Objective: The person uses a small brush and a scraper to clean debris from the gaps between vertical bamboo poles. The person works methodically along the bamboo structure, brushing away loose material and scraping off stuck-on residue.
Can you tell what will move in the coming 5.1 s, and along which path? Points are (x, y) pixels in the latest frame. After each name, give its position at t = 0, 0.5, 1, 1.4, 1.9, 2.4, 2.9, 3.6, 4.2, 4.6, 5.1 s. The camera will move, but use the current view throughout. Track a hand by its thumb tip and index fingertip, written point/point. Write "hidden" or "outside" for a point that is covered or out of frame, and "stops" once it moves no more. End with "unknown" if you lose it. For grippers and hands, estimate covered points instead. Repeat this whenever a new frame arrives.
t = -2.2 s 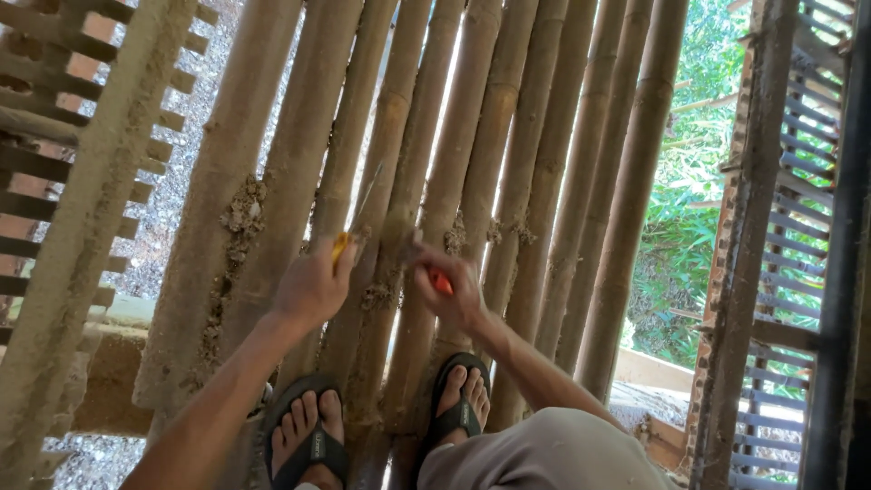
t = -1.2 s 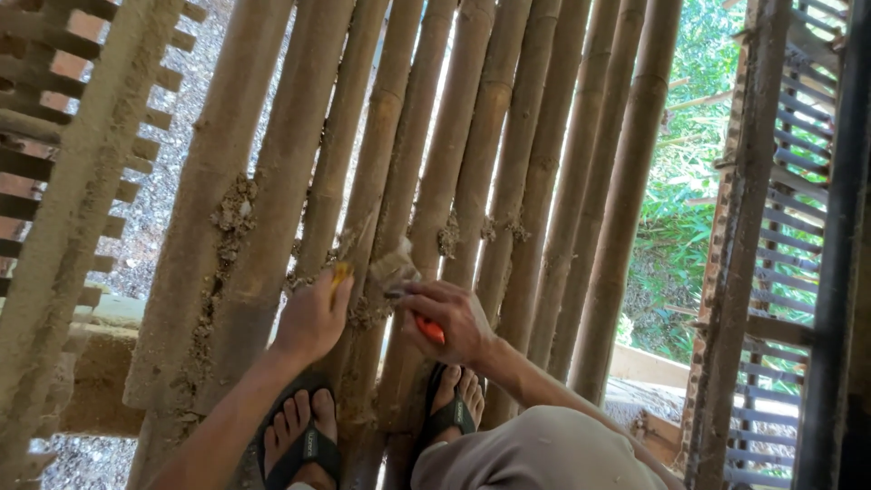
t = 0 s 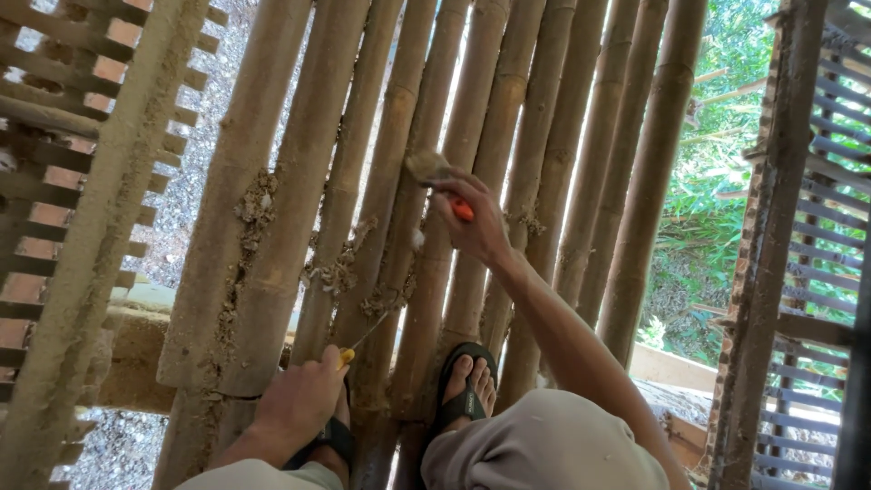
paintbrush with red handle: (441, 185) (445, 247) (418, 233) (413, 244) (498, 143) (442, 128) (446, 119) (374, 268) (414, 229) (417, 257) (414, 273)
thin scraper with yellow handle: (351, 350) (358, 245) (357, 189) (377, 161) (396, 192) (369, 267) (327, 241) (294, 255) (298, 258) (310, 257) (310, 238)
left hand: (343, 370)/(330, 378) (364, 270)/(341, 276) (359, 207)/(342, 221) (391, 178)/(365, 187) (400, 208)/(381, 222) (366, 287)/(359, 295) (336, 257)/(336, 274) (304, 273)/(302, 289) (306, 276)/(307, 295) (317, 273)/(318, 294) (316, 254)/(317, 277)
right hand: (436, 198)/(432, 190) (429, 267)/(427, 264) (414, 249)/(417, 255) (414, 265)/(422, 271) (497, 151)/(486, 154) (447, 141)/(435, 152) (453, 125)/(440, 133) (378, 278)/(371, 292) (411, 248)/(407, 258) (414, 284)/(419, 289) (411, 297)/(416, 304)

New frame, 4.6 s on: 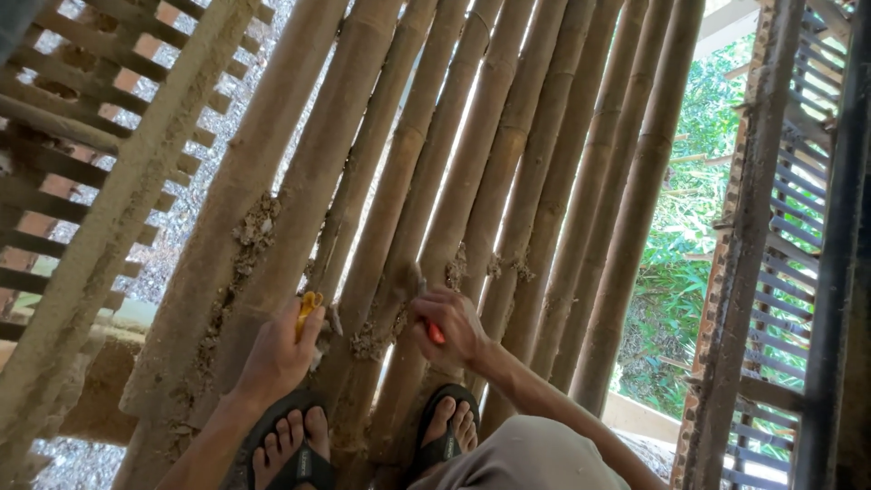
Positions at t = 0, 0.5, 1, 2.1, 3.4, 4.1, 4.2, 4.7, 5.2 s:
paintbrush with red handle: (421, 301) (418, 318) (441, 308) (364, 163) (343, 170) (346, 211) (343, 208) (350, 189) (296, 188)
thin scraper with yellow handle: (313, 293) (315, 273) (340, 218) (314, 289) (268, 335) (252, 257) (244, 299) (276, 237) (247, 294)
left hand: (319, 310)/(316, 331) (321, 291)/(317, 313) (347, 244)/(331, 255) (312, 318)/(301, 319) (273, 356)/(257, 366) (260, 272)/(256, 290) (254, 317)/(241, 333) (277, 259)/(272, 264) (242, 314)/(239, 323)
right hand: (415, 329)/(420, 333) (413, 342)/(417, 349) (442, 326)/(438, 332) (360, 168)/(355, 176) (344, 181)/(332, 193) (360, 216)/(353, 226) (358, 216)/(351, 226) (364, 198)/(353, 205) (302, 201)/(287, 200)

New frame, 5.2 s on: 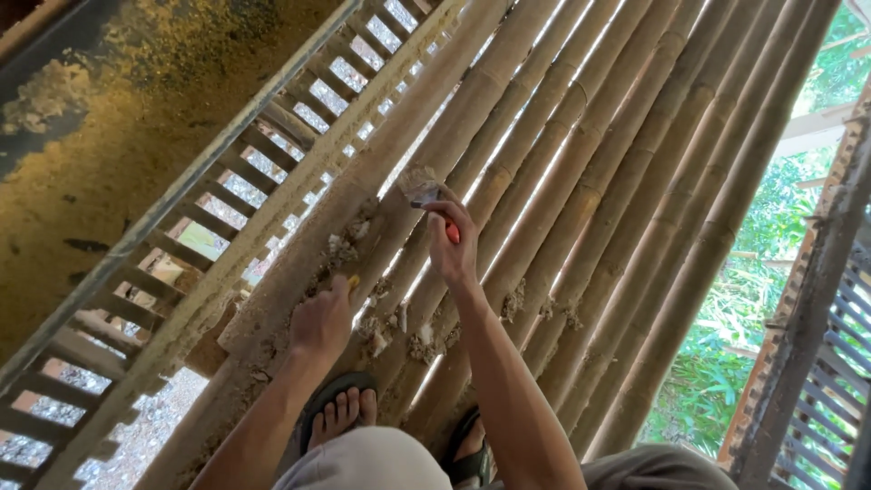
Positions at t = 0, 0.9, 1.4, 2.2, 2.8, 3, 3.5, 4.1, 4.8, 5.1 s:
paintbrush with red handle: (431, 204) (359, 247) (401, 270) (341, 289) (408, 267) (391, 255) (319, 304) (406, 241) (398, 245) (394, 243)
thin scraper with yellow handle: (355, 278) (274, 362) (326, 287) (263, 367) (271, 383) (259, 410) (247, 434) (360, 189) (329, 221) (320, 245)
left hand: (349, 293)/(342, 300) (277, 380)/(267, 390) (329, 299)/(320, 312) (269, 385)/(261, 399) (277, 395)/(268, 412) (262, 424)/(260, 438) (254, 446)/(244, 460) (366, 207)/(354, 218) (345, 236)/(335, 250) (333, 256)/(322, 272)
right hand: (434, 215)/(421, 211) (360, 261)/(345, 264) (414, 285)/(396, 280) (348, 302)/(332, 296) (423, 281)/(405, 275) (406, 271)/(388, 264) (327, 315)/(309, 321) (420, 255)/(410, 244) (413, 258)/(403, 244) (406, 256)/(396, 244)

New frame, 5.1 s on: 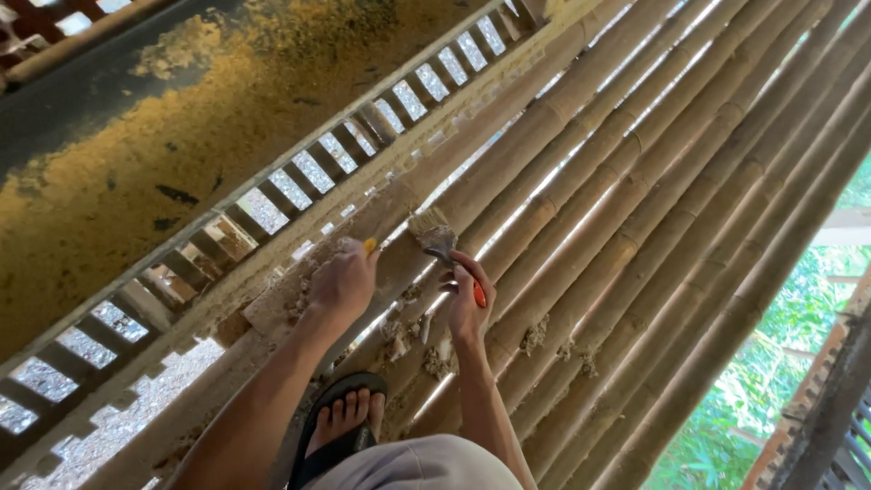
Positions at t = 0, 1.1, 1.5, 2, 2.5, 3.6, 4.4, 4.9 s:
paintbrush with red handle: (446, 253) (388, 239) (316, 307) (333, 297) (441, 237) (489, 217) (490, 157) (443, 173)
thin scraper with yellow handle: (373, 241) (314, 304) (266, 377) (263, 334) (314, 301) (405, 239) (388, 228) (352, 242)
left hand: (384, 255)/(367, 268) (315, 319)/(304, 327) (270, 392)/(255, 402) (275, 345)/(261, 368) (317, 309)/(308, 327) (406, 256)/(391, 266) (399, 240)/(384, 258) (362, 253)/(350, 275)
right hand: (457, 268)/(448, 255) (389, 252)/(379, 242) (319, 317)/(303, 311) (337, 309)/(315, 305) (451, 245)/(436, 239) (498, 228)/(489, 217) (490, 168)/(482, 158) (438, 175)/(428, 169)

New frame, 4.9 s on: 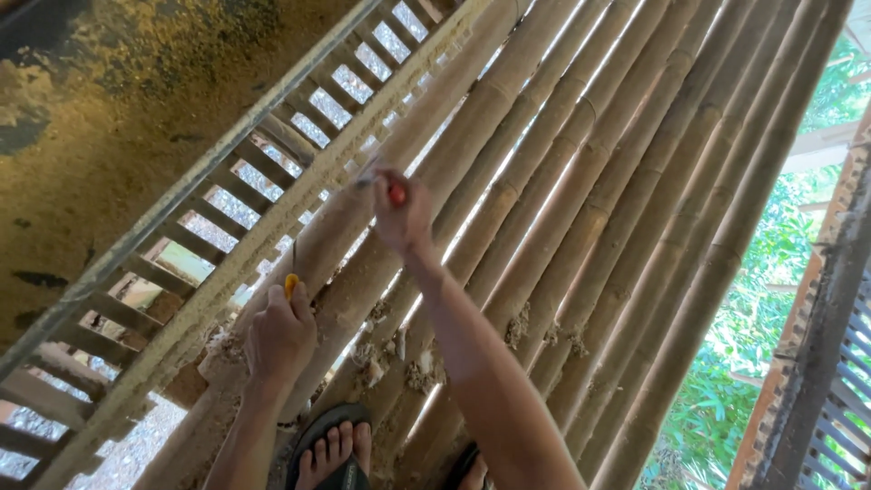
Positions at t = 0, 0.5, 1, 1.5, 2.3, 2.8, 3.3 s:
paintbrush with red handle: (378, 182) (325, 259) (375, 267) (452, 249) (456, 210) (413, 247) (401, 253)
thin scraper with yellow handle: (293, 275) (287, 279) (327, 255) (383, 223) (332, 272) (303, 311) (266, 369)
left hand: (304, 285)/(298, 309) (299, 288)/(295, 316) (340, 266)/(329, 289) (398, 238)/(380, 246) (343, 281)/(324, 292) (311, 324)/(295, 337) (274, 387)/(255, 403)
right hand: (373, 186)/(362, 180) (322, 264)/(309, 260) (376, 270)/(362, 265) (462, 261)/(448, 251) (466, 221)/(455, 208) (415, 258)/(400, 254) (400, 266)/(387, 261)

